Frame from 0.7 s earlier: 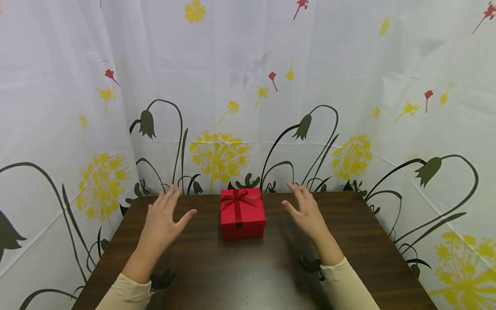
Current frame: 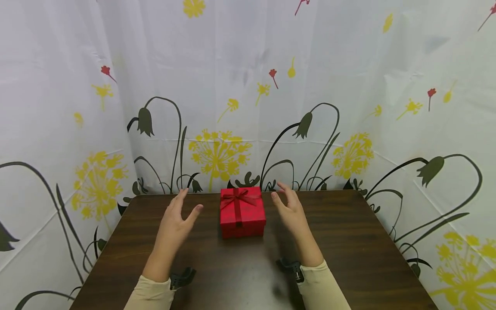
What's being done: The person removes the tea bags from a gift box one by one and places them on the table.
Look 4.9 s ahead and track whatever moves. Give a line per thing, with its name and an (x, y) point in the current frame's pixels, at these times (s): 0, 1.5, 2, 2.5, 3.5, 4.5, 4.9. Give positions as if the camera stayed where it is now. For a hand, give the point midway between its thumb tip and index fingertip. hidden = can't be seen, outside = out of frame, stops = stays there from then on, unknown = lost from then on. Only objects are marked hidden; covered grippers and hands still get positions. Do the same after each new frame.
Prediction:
red gift box lid with bow: (243, 207) (242, 205) (242, 205) (242, 203) (239, 195) (218, 191) (197, 196)
left hand: (186, 195) (215, 210) (216, 213) (216, 213) (213, 207) (191, 203) (172, 214)
right hand: (264, 187) (252, 206) (252, 210) (251, 210) (250, 203) (232, 204) (214, 214)

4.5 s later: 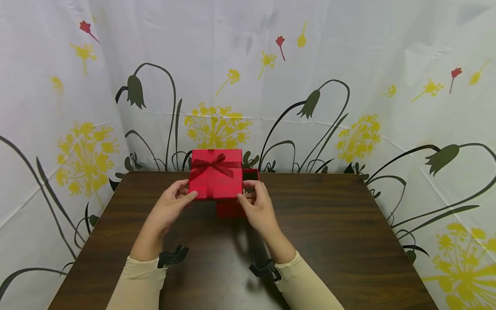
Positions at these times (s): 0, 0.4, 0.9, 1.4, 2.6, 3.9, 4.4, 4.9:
red gift box lid with bow: (216, 174) (193, 179) (177, 185) (177, 194) (183, 205) stops
left hand: (187, 186) (166, 196) (147, 200) (146, 206) (161, 210) (165, 210) (167, 195) (173, 180)
right hand: (231, 188) (211, 198) (195, 214) (192, 221) (193, 228) (195, 225) (197, 224) (199, 224)

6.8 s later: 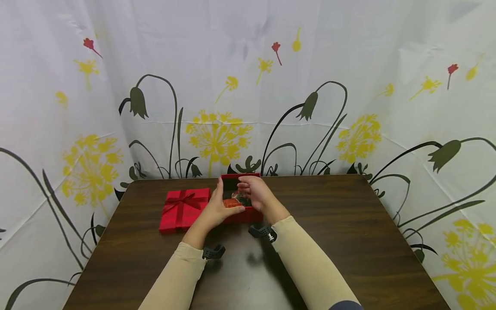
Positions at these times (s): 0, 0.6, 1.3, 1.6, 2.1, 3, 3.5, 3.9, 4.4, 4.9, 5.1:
orange tea bag packet: (233, 202) (233, 202) (233, 202) (229, 202) (232, 198) (233, 186) (239, 178) (243, 180) (259, 183) (273, 178) (278, 176)
right hand: (229, 179) (227, 184) (224, 194) (223, 197) (226, 191) (228, 180) (233, 177) (238, 181) (254, 185) (269, 178) (274, 179)

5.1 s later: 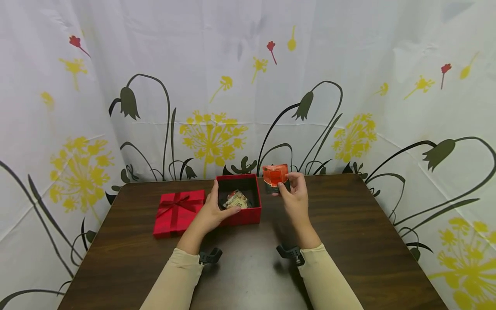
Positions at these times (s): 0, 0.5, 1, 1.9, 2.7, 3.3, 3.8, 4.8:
orange tea bag packet: (275, 177) (281, 187) (281, 193) (278, 193) stops
right hand: (271, 180) (272, 188) (271, 195) (266, 198) (265, 198) (264, 198) (270, 192) (263, 184)

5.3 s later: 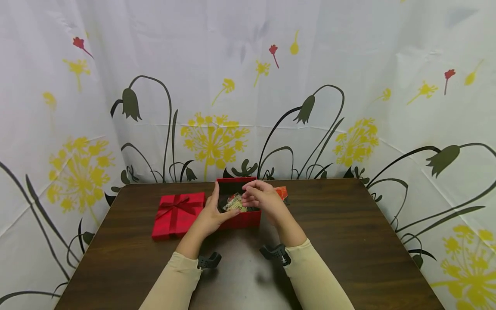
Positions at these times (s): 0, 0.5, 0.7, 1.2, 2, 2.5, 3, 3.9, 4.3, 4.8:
yellow-green tea bag packet: (236, 205) (236, 205) (236, 205) (231, 205) (230, 207) (234, 201) (233, 196) (241, 190) (243, 192) (277, 184)
right hand: (236, 188) (227, 188) (225, 192) (222, 195) (220, 205) (227, 188) (225, 195) (233, 185) (235, 187) (267, 181)

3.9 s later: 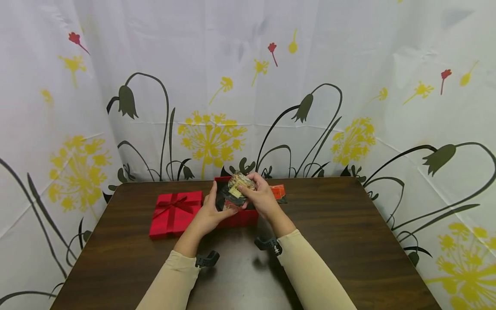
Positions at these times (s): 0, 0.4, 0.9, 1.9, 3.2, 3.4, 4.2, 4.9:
yellow-green tea bag packet: (239, 189) (241, 191) (275, 183) (319, 173) (308, 196) (308, 196) (308, 191) (308, 191)
right hand: (231, 184) (233, 186) (265, 180) (312, 169) (298, 198) stops

